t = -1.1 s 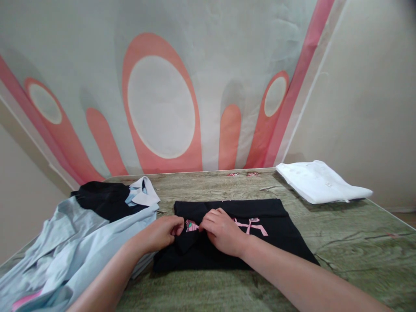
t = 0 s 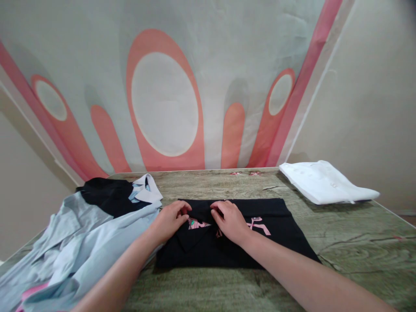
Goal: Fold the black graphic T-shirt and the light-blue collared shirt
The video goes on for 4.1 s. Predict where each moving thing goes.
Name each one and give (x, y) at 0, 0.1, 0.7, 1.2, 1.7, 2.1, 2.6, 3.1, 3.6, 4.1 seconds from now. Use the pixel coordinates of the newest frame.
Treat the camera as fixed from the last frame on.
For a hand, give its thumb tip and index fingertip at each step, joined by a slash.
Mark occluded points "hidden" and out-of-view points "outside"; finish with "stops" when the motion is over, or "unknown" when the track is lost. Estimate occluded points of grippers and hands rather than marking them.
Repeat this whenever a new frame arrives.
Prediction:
left hand: (188, 219)/(192, 214) (187, 214)/(191, 208) (182, 212)/(185, 211) (188, 214)/(195, 216) (186, 210)/(183, 214) (185, 210)/(183, 214) (201, 249)/(201, 238) (186, 240)/(190, 244) (197, 230)/(199, 231) (210, 231)/(215, 213)
right hand: (214, 212)/(212, 210) (212, 214)/(210, 211) (216, 217)/(210, 219) (218, 214)/(212, 216) (214, 219)/(210, 217) (212, 218)/(210, 216) (211, 227)/(206, 224) (210, 235)/(206, 231) (209, 228)/(207, 229) (222, 209)/(214, 212)

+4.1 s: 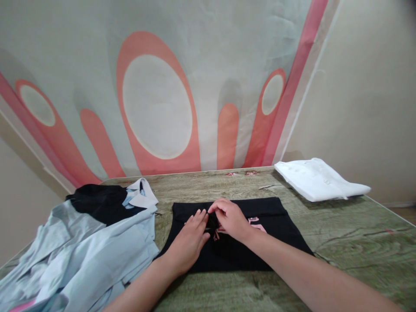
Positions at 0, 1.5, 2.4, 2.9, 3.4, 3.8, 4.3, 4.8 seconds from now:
left hand: (207, 234)/(211, 216) (220, 250)/(221, 223) unknown
right hand: (218, 211)/(209, 215) (231, 221)/(232, 203) (271, 230)/(268, 209) (281, 229)/(275, 210) (279, 206)/(274, 198) (274, 204)/(274, 201) (275, 207)/(273, 197) (275, 203)/(272, 203)

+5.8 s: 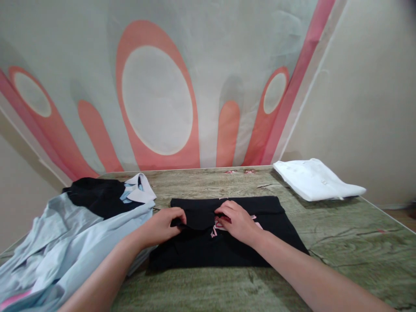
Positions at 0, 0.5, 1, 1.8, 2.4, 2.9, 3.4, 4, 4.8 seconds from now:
left hand: (179, 227)/(185, 224) (191, 227)/(199, 225) (191, 215)/(194, 216) (189, 217)/(192, 217) (190, 208)/(187, 208) (187, 217)/(189, 216) (189, 220)/(192, 214) (180, 210)/(185, 204) (177, 208)/(175, 200)
right hand: (221, 218)/(216, 214) (221, 220)/(216, 219) (223, 220)/(217, 219) (222, 221)/(210, 216) (220, 221)/(214, 220) (219, 220)/(211, 220) (217, 222)/(208, 219) (219, 222)/(215, 228) (220, 222)/(213, 225)

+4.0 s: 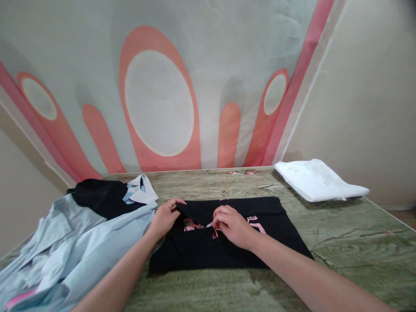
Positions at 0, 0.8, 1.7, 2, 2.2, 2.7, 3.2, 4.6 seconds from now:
left hand: (181, 211)/(186, 206) (178, 210)/(177, 201) (179, 208)/(182, 205) (179, 208)/(181, 205) (180, 208)/(181, 205) (180, 207)/(181, 205) (182, 204)/(181, 206) (184, 211)/(186, 209)
right hand: (220, 223)/(216, 229) (221, 223)/(214, 226) (221, 223)/(210, 222) (221, 225)/(212, 229) (222, 227)/(209, 228) (220, 226)/(208, 226) (221, 224)/(207, 218) (222, 226)/(204, 224)

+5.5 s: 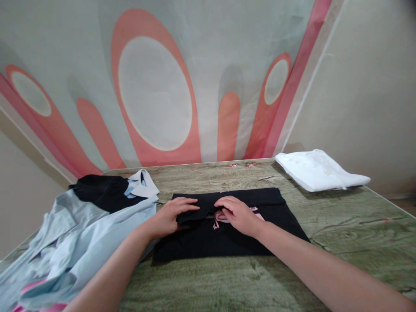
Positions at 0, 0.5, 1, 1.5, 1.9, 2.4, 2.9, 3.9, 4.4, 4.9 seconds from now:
left hand: (188, 226)/(200, 210) (177, 221)/(200, 205) (188, 214)/(196, 210) (190, 199)/(192, 201) (189, 198)/(191, 201) (186, 200)/(184, 194) (189, 210)/(190, 202) (185, 205)/(186, 201) (185, 207)/(185, 205) (184, 204)/(183, 201)
right hand: (225, 210)/(214, 208) (224, 210)/(214, 211) (220, 216)/(210, 213) (217, 215)/(212, 211) (211, 213)/(210, 209) (213, 204)/(217, 210) (210, 211)/(215, 207) (213, 205)/(217, 208) stops

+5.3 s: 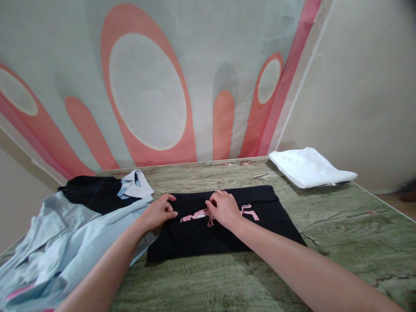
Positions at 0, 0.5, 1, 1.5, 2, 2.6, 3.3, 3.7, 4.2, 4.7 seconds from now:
left hand: (177, 213)/(177, 202) (181, 205)/(178, 196) (182, 209)/(179, 204) (176, 210)/(175, 210) (179, 221)/(177, 223) (184, 216)/(182, 216) (175, 222)/(176, 224) (204, 229)/(207, 209) (178, 206)/(179, 208) (178, 213)/(177, 207)

